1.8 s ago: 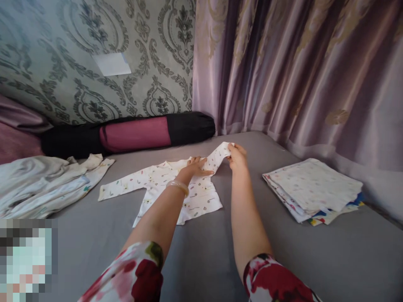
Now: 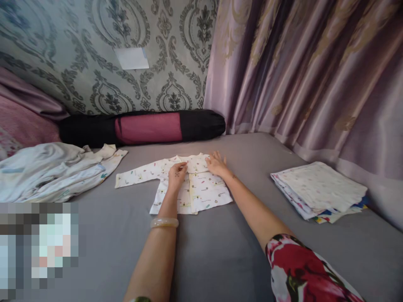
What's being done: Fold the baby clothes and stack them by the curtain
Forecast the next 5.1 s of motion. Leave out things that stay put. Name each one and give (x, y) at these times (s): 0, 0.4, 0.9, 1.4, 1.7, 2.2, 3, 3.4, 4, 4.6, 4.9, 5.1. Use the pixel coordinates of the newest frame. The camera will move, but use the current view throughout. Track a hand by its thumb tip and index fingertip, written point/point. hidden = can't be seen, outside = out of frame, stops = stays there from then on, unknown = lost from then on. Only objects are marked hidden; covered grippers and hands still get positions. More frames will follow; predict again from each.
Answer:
left hand: (187, 166)/(186, 163) (184, 168)/(184, 165) (183, 170)/(185, 166) (184, 170)/(185, 166) (184, 169)/(184, 167) (201, 175)/(195, 165) (195, 172)/(187, 164) (195, 175)/(188, 165) (178, 168)/(179, 162) (177, 171)/(178, 164) stops
right hand: (207, 158)/(209, 154) (192, 169)/(196, 161) (200, 163)/(207, 157) (204, 162)/(211, 156) (203, 162)/(210, 156) (201, 153)/(201, 154) (178, 154)/(177, 157) (176, 156)/(176, 155) (179, 169)/(178, 161) (190, 162)/(192, 155) stops

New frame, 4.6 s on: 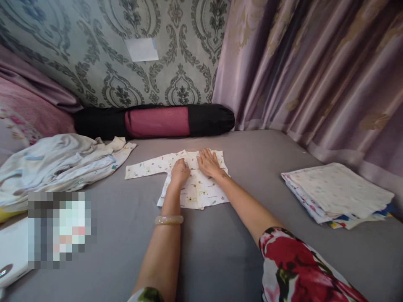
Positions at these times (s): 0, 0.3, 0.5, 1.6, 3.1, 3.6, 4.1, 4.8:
left hand: (184, 166)/(185, 159) (184, 167)/(185, 160) (183, 167)/(185, 159) (140, 170)/(129, 173) (159, 145)/(150, 141) (198, 152)/(193, 144) (174, 162)/(175, 151) (179, 164)/(181, 159)
right hand: (198, 157)/(199, 151) (199, 160)/(200, 154) (200, 158)/(202, 152) (174, 162)/(177, 154) (184, 149)/(181, 152) (203, 149)/(192, 155) (200, 156)/(196, 154) (209, 160)/(208, 160)

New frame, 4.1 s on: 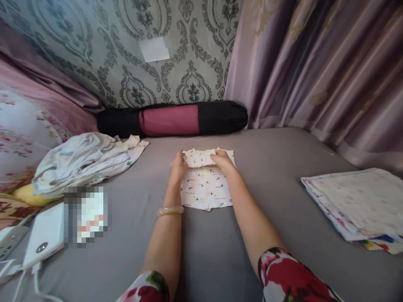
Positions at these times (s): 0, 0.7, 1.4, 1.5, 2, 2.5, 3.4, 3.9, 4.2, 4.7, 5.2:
left hand: (183, 161)/(184, 150) (188, 163)/(190, 158) (201, 165)/(197, 155) (201, 166)/(197, 155) (199, 163)/(197, 155) (192, 161)/(192, 155) (198, 161)/(196, 157) (201, 162)/(195, 156) (197, 158)/(194, 154) (181, 173)/(178, 174) (180, 171)/(176, 172)
right hand: (209, 155)/(205, 154) (218, 160)/(218, 159) (183, 148)/(187, 151) (180, 150)/(187, 152) (181, 149)/(185, 153) (195, 163)/(193, 156) (203, 161)/(203, 154) (210, 156)/(214, 150) (227, 153)/(224, 149) (234, 173)/(234, 172) (236, 170)/(236, 168)

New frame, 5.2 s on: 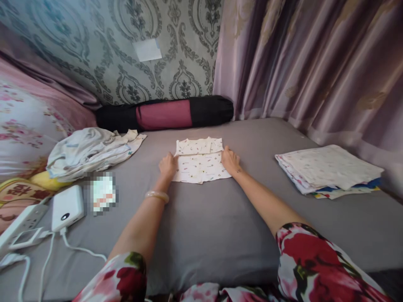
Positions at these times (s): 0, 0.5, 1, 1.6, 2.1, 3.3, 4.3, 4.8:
white patterned baby shirt: (200, 160) (199, 162) (200, 161) (199, 149) (200, 147) stops
left hand: (177, 156)/(173, 159) (176, 168)/(170, 165) (171, 182)/(177, 172) (174, 149)/(177, 153) (178, 141)/(177, 141) (197, 147)/(193, 143) (195, 146)/(193, 143) (193, 146)/(188, 142)
right hand: (224, 153)/(224, 152) (224, 164)/(225, 157) (232, 174)/(226, 171) (225, 147)/(223, 146) (221, 139)/(221, 139) (200, 148)/(199, 142) (197, 147)/(195, 142) (199, 146)/(199, 139)

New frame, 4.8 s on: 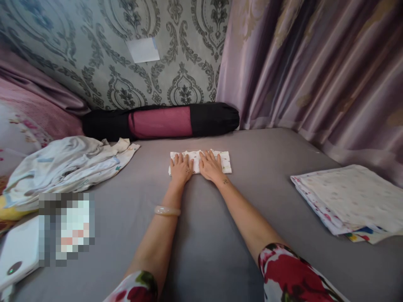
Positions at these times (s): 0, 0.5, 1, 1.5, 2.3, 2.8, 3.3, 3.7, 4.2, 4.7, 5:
left hand: (192, 161)/(187, 155) (189, 160)/(183, 155) (184, 159)/(179, 155) (182, 161)/(176, 156) (180, 169)/(176, 162) (180, 169)/(177, 162) (180, 168)/(177, 162) (177, 168)/(177, 162) (174, 169)/(176, 163) (164, 173)/(167, 163) (162, 172)/(165, 163)
right hand: (200, 161)/(200, 153) (205, 159)/(206, 152) (210, 157)/(213, 150) (216, 158)/(220, 152) (216, 160)/(220, 153) (205, 159)/(206, 153) (194, 158)/(195, 152) (194, 160)/(196, 154) (185, 163)/(187, 155) (176, 164)/(179, 156) (172, 162)/(174, 153)

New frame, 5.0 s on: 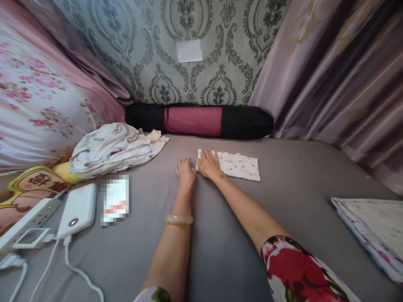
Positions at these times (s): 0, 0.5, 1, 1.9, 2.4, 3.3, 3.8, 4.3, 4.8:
left hand: (189, 167)/(192, 159) (189, 164)/(189, 159) (202, 167)/(206, 161) (208, 168)/(208, 162) (208, 168)/(208, 163) (209, 168)/(208, 163) (214, 167)/(208, 161) (207, 156)/(206, 155) unknown
right hand: (199, 159)/(201, 151) (193, 160)/(194, 154) (207, 163)/(207, 156) (217, 161)/(218, 156) (227, 162)/(227, 156) (235, 162)/(236, 156) (242, 164)/(245, 158) (248, 161)/(243, 159) (246, 162)/(245, 159)

